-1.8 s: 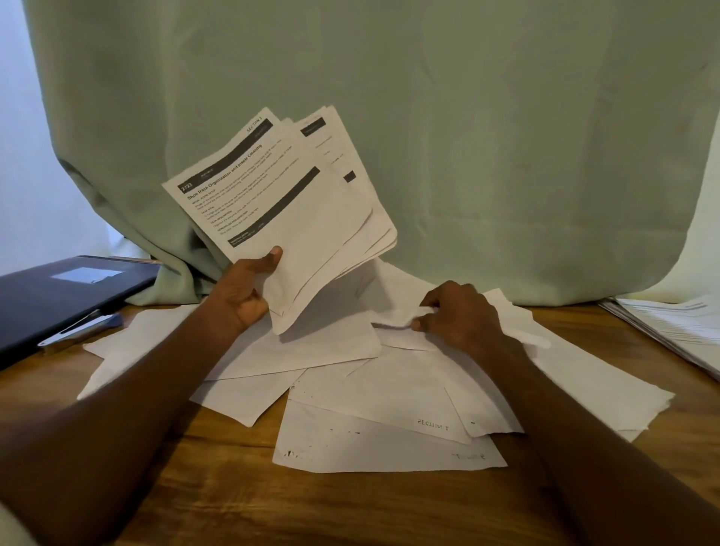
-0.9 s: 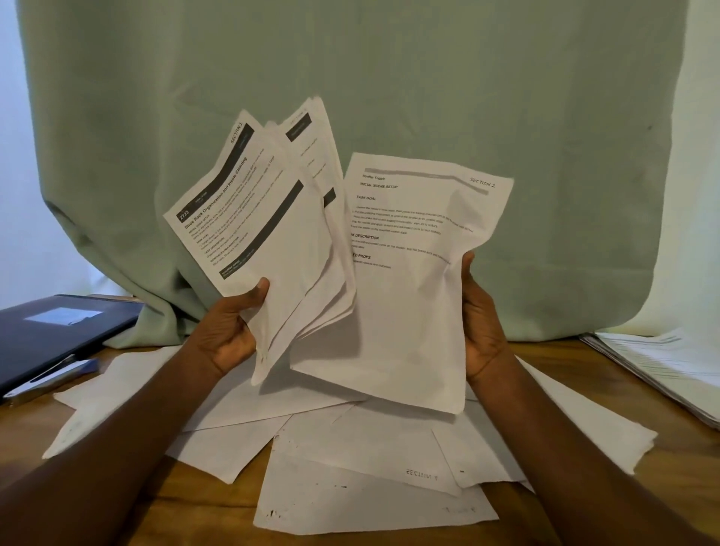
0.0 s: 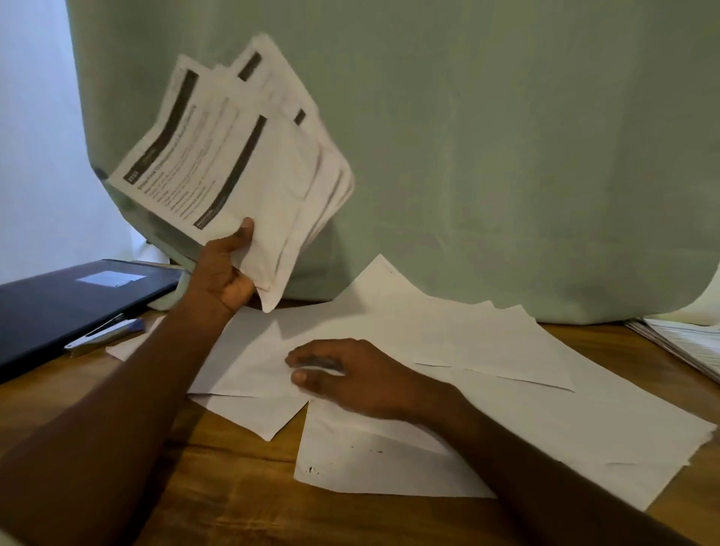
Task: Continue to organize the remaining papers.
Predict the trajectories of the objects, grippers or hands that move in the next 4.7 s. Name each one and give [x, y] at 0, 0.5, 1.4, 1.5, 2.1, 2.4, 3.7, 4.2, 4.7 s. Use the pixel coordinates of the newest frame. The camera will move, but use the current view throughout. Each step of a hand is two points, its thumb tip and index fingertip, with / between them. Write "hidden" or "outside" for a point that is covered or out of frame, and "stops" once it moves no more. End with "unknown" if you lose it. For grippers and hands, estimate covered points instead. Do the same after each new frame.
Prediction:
stack of printed papers: [236, 169] [333, 246] [296, 210] [298, 210] [294, 206] [208, 182] [330, 242] [310, 219] [316, 227]
printed sheet with thin gray header: [281, 355] [334, 357] [334, 357] [334, 357] [334, 357] [334, 357] hidden hidden hidden
"Clean Glasses" sheet: [484, 343] [466, 332] [469, 252] [465, 248] [465, 244] [407, 190] [337, 354] stops
printed sheet with thin gray header: hidden hidden [514, 396] [514, 396] [514, 396] [514, 396] [487, 370] [474, 349] [496, 398]
left hand: [255, 224]/[258, 213] [325, 284]/[326, 276] [309, 260]/[308, 243] [308, 263]/[309, 242] [296, 261]/[297, 239] [240, 233]/[249, 226] [323, 281]/[323, 270] [309, 265]/[311, 245] [320, 267]/[317, 261]
right hand: [292, 372]/[287, 357] [416, 371]/[425, 333] [495, 236]/[490, 231] [505, 228]/[492, 223] [515, 219]/[508, 215] [412, 246]/[413, 236] [444, 355]/[467, 335] [474, 240]/[466, 235] [444, 392]/[456, 343]

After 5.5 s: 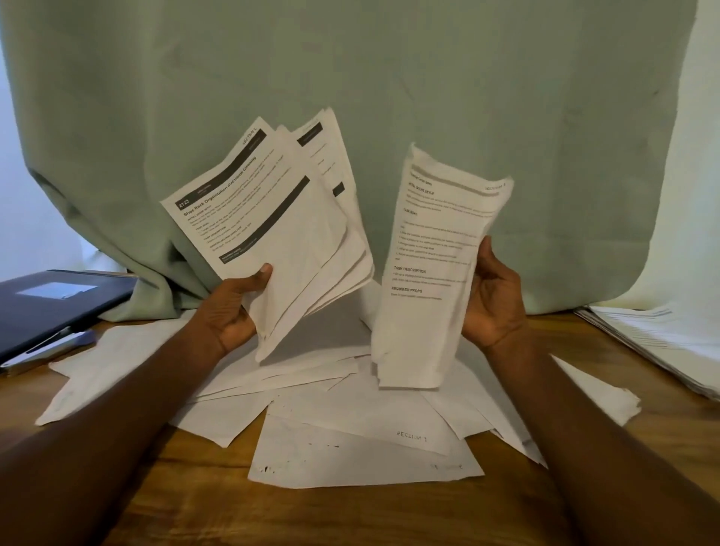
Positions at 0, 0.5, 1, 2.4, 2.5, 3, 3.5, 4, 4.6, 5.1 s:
stack of printed papers: [273, 227] [276, 229] [278, 230] [170, 181] [195, 192] [312, 238] [316, 230] [305, 243] [251, 208] [347, 227]
printed sheet with thin gray header: [433, 270] [431, 324] [428, 386] [208, 332] [213, 341] [242, 370] [242, 370] [242, 370] [248, 363] [215, 337]

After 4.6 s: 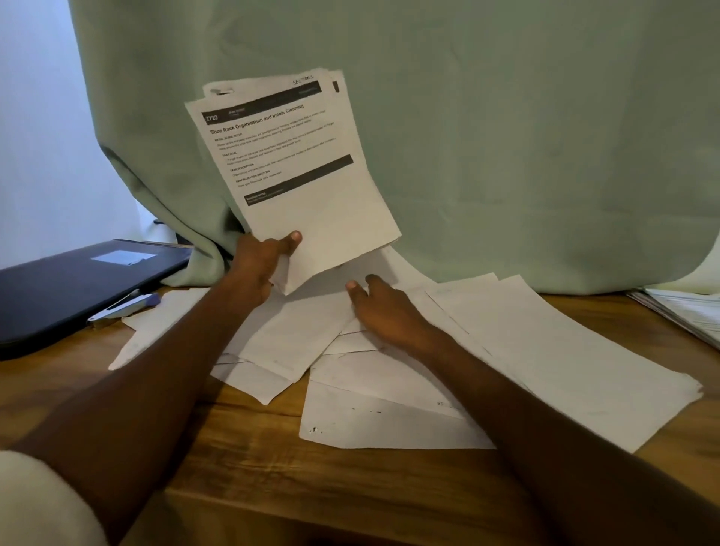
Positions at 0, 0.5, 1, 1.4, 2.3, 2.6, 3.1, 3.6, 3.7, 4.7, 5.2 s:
stack of printed papers: [298, 180] [390, 200] [384, 199] [360, 172] [279, 139] [150, 138] [256, 172] [318, 187] [328, 190] [323, 181] [317, 167]
printed sheet with thin gray header: [298, 326] [265, 303] [265, 303] hidden hidden hidden hidden hidden hidden hidden hidden
printed sheet with thin gray header: [579, 360] [579, 360] [528, 336] [550, 213] [513, 139] [342, 247] [354, 312] stops
"Finalize Oil Bottle Refill" sheet: hidden [485, 350] [485, 350] [485, 350] [485, 350] [485, 350] [485, 350] [484, 339] [485, 345] [506, 203] [474, 190]
left hand: [301, 234]/[282, 226] [394, 250]/[378, 245] [385, 254]/[373, 243] [369, 235]/[381, 224] [307, 204]/[310, 191] [207, 197]/[211, 194] [290, 226]/[292, 218] [334, 248]/[339, 241] [340, 251]/[346, 243] [339, 242]/[345, 223] [331, 239]/[337, 229]
right hand: [350, 282]/[365, 284] [463, 315]/[482, 292] [471, 329]/[479, 314] [562, 208]/[547, 202] [524, 196]/[530, 166] [343, 289]/[308, 271] [327, 301]/[319, 297] [428, 339]/[446, 303] [431, 335]/[447, 304] [558, 203]/[536, 190] [516, 199]/[513, 189]

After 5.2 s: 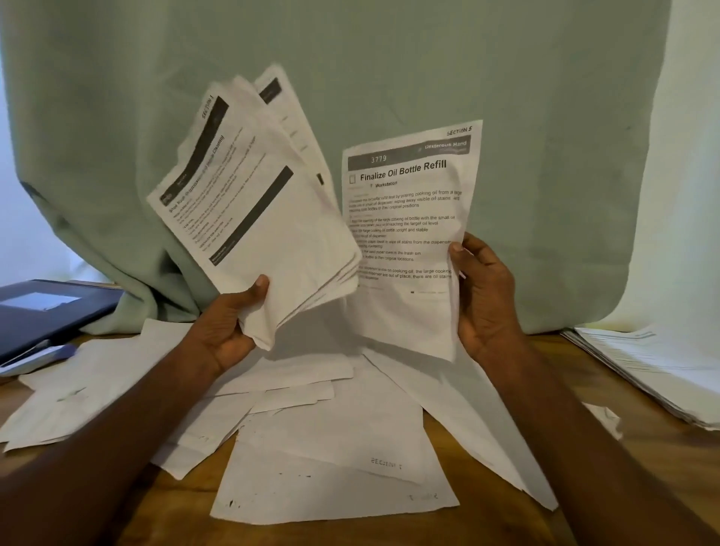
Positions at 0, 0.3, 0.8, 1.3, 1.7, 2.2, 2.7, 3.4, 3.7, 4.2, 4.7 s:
stack of printed papers: [257, 214] [273, 225] [285, 228] [323, 244] [291, 236] [344, 274] [340, 256] [227, 253] [228, 257] [291, 269] [299, 267]
"Finalize Oil Bottle Refill" sheet: [407, 242] [405, 248] [422, 271] [424, 271] [426, 271] hidden hidden hidden hidden hidden hidden
printed sheet with thin gray header: [472, 411] [472, 411] [472, 411] [472, 411] [472, 411] [472, 411] [472, 411] [472, 411] [459, 416] [489, 423] [472, 392]
left hand: [272, 284]/[275, 276] [276, 289]/[276, 274] [281, 291]/[269, 267] [300, 301]/[291, 274] [288, 297]/[280, 278] [323, 309]/[302, 274] [311, 288]/[302, 258] [237, 281]/[226, 274] [239, 286]/[232, 275] [289, 303]/[293, 290] [298, 300]/[298, 283]
right hand: [447, 250]/[446, 239] [432, 251]/[449, 227] [441, 262]/[456, 235] [410, 260]/[409, 256] [419, 263]/[428, 245] [389, 274]/[402, 260] [376, 292]/[386, 271] [382, 323]/[394, 329] [372, 374]/[396, 348] [418, 400]/[427, 351] [436, 368]/[439, 342]

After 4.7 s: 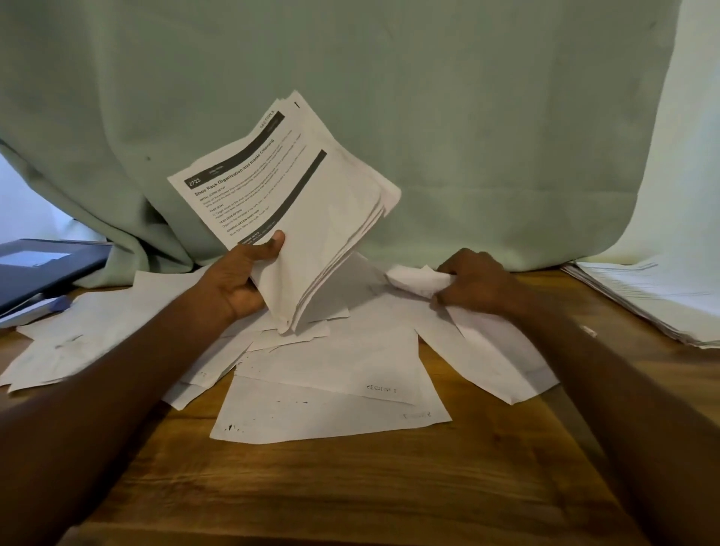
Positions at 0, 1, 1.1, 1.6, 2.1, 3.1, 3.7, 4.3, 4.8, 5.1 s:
stack of printed papers: [287, 206] [298, 208] [298, 209] [292, 202] [339, 228] [277, 224] [282, 203] [296, 193] [329, 205] [327, 191]
printed sheet with thin gray header: [467, 315] [406, 303] [407, 301] [403, 286] [430, 241] hidden hidden hidden hidden hidden
creased printed sheet with gray header: hidden [512, 367] [512, 367] [512, 367] [512, 367] [480, 335] [483, 197] [460, 173] [434, 189] [413, 259]
left hand: [289, 241]/[288, 224] [289, 240]/[289, 218] [288, 239]/[287, 217] [284, 238]/[284, 216] [317, 251]/[308, 218] [268, 240]/[253, 232] [267, 233]/[267, 209] [278, 233]/[281, 200] [302, 237]/[305, 204] [310, 217]/[286, 183]
right hand: [433, 304]/[437, 280] [448, 282]/[430, 265] [446, 283]/[434, 254] [443, 262]/[437, 231] [437, 228]/[435, 202] [415, 327]/[426, 295] [506, 183]/[496, 190] [500, 185]/[485, 177] [424, 210]/[398, 211] [425, 196]/[394, 202]

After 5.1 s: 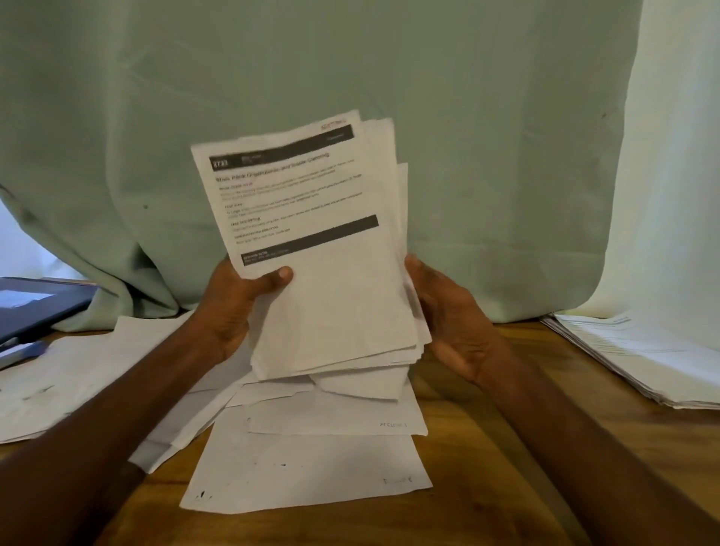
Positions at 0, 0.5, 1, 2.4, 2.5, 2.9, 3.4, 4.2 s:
stack of printed papers: [315, 250] [341, 257] [350, 244] [355, 259] [357, 253] [357, 248] [354, 242] [226, 245]
white sheet with handwritten section label: [338, 414] [338, 414] [338, 414] [338, 414] [338, 414] [338, 414] [338, 414] [354, 383]
left hand: [297, 274]/[277, 239] [309, 290]/[295, 261] [311, 283]/[304, 260] [328, 315]/[311, 295] [326, 312]/[309, 288] [320, 300]/[311, 283] [318, 299]/[309, 281] [236, 290]/[232, 287]
right hand: [406, 260]/[378, 262] [381, 299]/[388, 285] [389, 288]/[393, 275] [377, 318]/[383, 305] [378, 317]/[385, 303] [381, 317]/[393, 302] [379, 322]/[390, 305] [372, 407]/[366, 356]

